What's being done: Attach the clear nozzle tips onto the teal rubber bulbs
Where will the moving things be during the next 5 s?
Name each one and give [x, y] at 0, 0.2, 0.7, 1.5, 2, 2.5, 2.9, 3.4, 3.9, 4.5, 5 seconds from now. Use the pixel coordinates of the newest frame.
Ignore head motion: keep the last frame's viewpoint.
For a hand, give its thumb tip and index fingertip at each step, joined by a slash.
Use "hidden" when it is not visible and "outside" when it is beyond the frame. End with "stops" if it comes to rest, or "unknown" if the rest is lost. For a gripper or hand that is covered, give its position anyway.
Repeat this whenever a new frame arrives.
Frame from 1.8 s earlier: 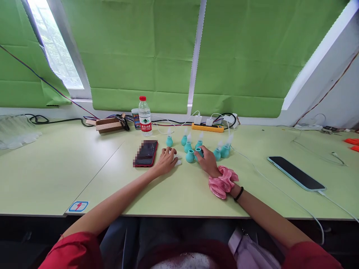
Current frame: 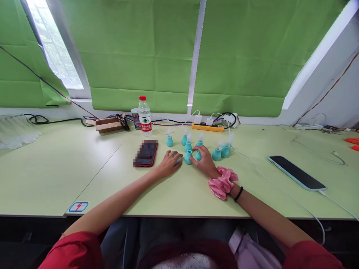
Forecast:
clear nozzle tip: [220, 145] [220, 145] [220, 145] [220, 145] [220, 145] [220, 145] [220, 145] [220, 145] hidden hidden [221, 137]
right hand: [190, 157]/[192, 151] [190, 158]/[191, 151] [189, 157]/[190, 152] [191, 154]/[192, 150] [204, 145]/[206, 139] [199, 149]/[200, 141] [197, 148]/[195, 142] [197, 149]/[197, 143] [208, 144]/[211, 137] [203, 146]/[206, 142] [207, 145]/[210, 135]

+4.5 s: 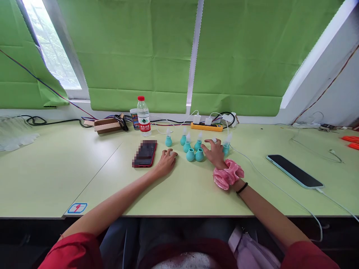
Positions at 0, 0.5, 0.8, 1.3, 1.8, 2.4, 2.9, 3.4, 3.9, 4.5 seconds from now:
teal rubber bulb: hidden [211, 148] [194, 162] [191, 165] [191, 163] [188, 165] [190, 161] stops
clear nozzle tip: hidden [220, 137] [189, 153] [183, 159] [183, 159] [179, 162] [184, 157] stops
left hand: [175, 159]/[178, 156] [178, 155]/[179, 153] [178, 152]/[180, 155] [184, 155]/[182, 162] [181, 155]/[181, 153] [176, 160]/[181, 155] [183, 160]/[187, 156] [182, 158]/[183, 159] stops
right hand: [202, 145]/[205, 142] [206, 144]/[208, 135] [191, 164]/[184, 162] [186, 167]/[176, 165] [187, 165]/[177, 160] [183, 167]/[182, 162] [185, 162]/[184, 158] stops

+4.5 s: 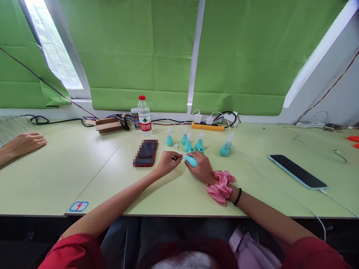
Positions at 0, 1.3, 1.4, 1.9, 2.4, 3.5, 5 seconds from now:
teal rubber bulb: [191, 161] [193, 160] [193, 160] [191, 160] [193, 159] [193, 160] [188, 169]
clear nozzle tip: [184, 157] [185, 154] [185, 154] [184, 155] [185, 155] [184, 156] [180, 166]
left hand: [182, 158]/[183, 158] [184, 158]/[185, 158] [184, 157]/[185, 158] [183, 158]/[184, 160] [182, 156]/[182, 157] [183, 155]/[179, 162] [183, 158]/[175, 168]
right hand: [187, 161]/[185, 156] [188, 159]/[187, 154] [187, 160]/[187, 154] [187, 160]/[186, 155] [187, 159]/[187, 154] [187, 160]/[186, 156] [179, 172]/[181, 173]

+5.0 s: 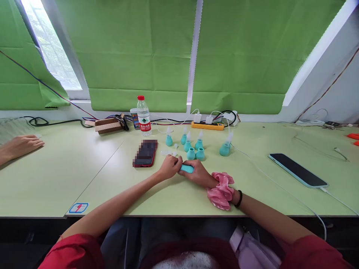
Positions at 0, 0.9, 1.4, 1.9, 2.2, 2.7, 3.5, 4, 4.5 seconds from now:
teal rubber bulb: [187, 169] [216, 139] [209, 147] stops
teal rubber bulb: [224, 150] [224, 150] [224, 150] [224, 145] [224, 143] [224, 138] [186, 168] [192, 159] [193, 168]
clear nozzle tip: [228, 140] hidden hidden hidden hidden [225, 132] [178, 164] [187, 152] [188, 154]
left hand: [183, 157]/[174, 168] [182, 156]/[177, 155] [182, 158]/[181, 153] [182, 159]/[181, 154] [180, 158]/[179, 151] [180, 155]/[180, 151] [172, 152]/[177, 151] [185, 159]/[178, 163] [187, 158]/[187, 159]
right hand: [179, 172]/[181, 172] [212, 137]/[212, 136] [207, 144]/[208, 140] [220, 141]/[227, 133] [223, 146]/[228, 132] [221, 139]/[228, 127] [181, 170]/[179, 161] [185, 160]/[186, 158] [189, 158]/[187, 162]

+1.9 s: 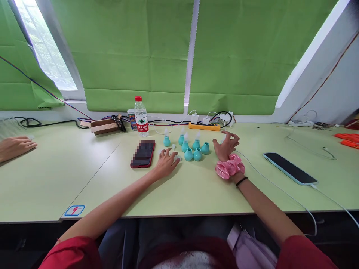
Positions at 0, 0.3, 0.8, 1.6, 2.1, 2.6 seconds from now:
teal rubber bulb: [221, 145] [221, 143] [220, 138] [184, 168] [189, 159] [190, 168]
clear nozzle tip: hidden hidden [221, 132] [176, 165] [185, 152] [185, 154]
left hand: [179, 159]/[179, 155] [178, 159]/[177, 152] [177, 156]/[177, 151] [170, 153]/[175, 152] [182, 160]/[176, 164] [184, 158]/[184, 159]
right hand: [217, 141]/[223, 133] [220, 146]/[224, 132] [218, 140]/[224, 127] [179, 170]/[176, 162] [183, 160]/[184, 159] [186, 158]/[185, 162]

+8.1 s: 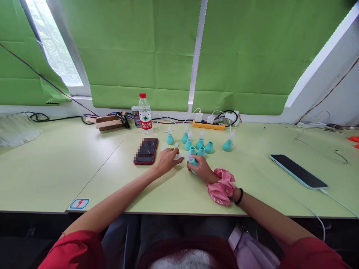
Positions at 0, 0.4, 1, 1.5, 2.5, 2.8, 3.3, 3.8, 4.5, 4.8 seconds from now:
teal rubber bulb: [194, 164] [190, 167] [189, 166] [190, 165] [212, 146] [211, 148] [210, 152] [210, 154] stops
teal rubber bulb: [227, 146] [227, 146] [227, 146] [227, 146] [227, 146] [227, 146] [227, 146] [227, 146] [228, 140] [228, 138]
clear nozzle tip: [190, 158] [186, 156] [181, 164] hidden hidden hidden hidden hidden hidden hidden
left hand: [183, 157]/[178, 155] [182, 153]/[182, 156] [185, 155]/[177, 163] [182, 156]/[181, 150] [183, 161]/[185, 153] stops
right hand: [188, 164]/[190, 167] [186, 163]/[185, 164] [179, 171]/[185, 173] [187, 158]/[188, 163] [208, 143]/[211, 147] [208, 145]/[210, 148] [207, 143]/[208, 145] [206, 143]/[207, 144] [220, 138]/[224, 135] [224, 137]/[229, 128]

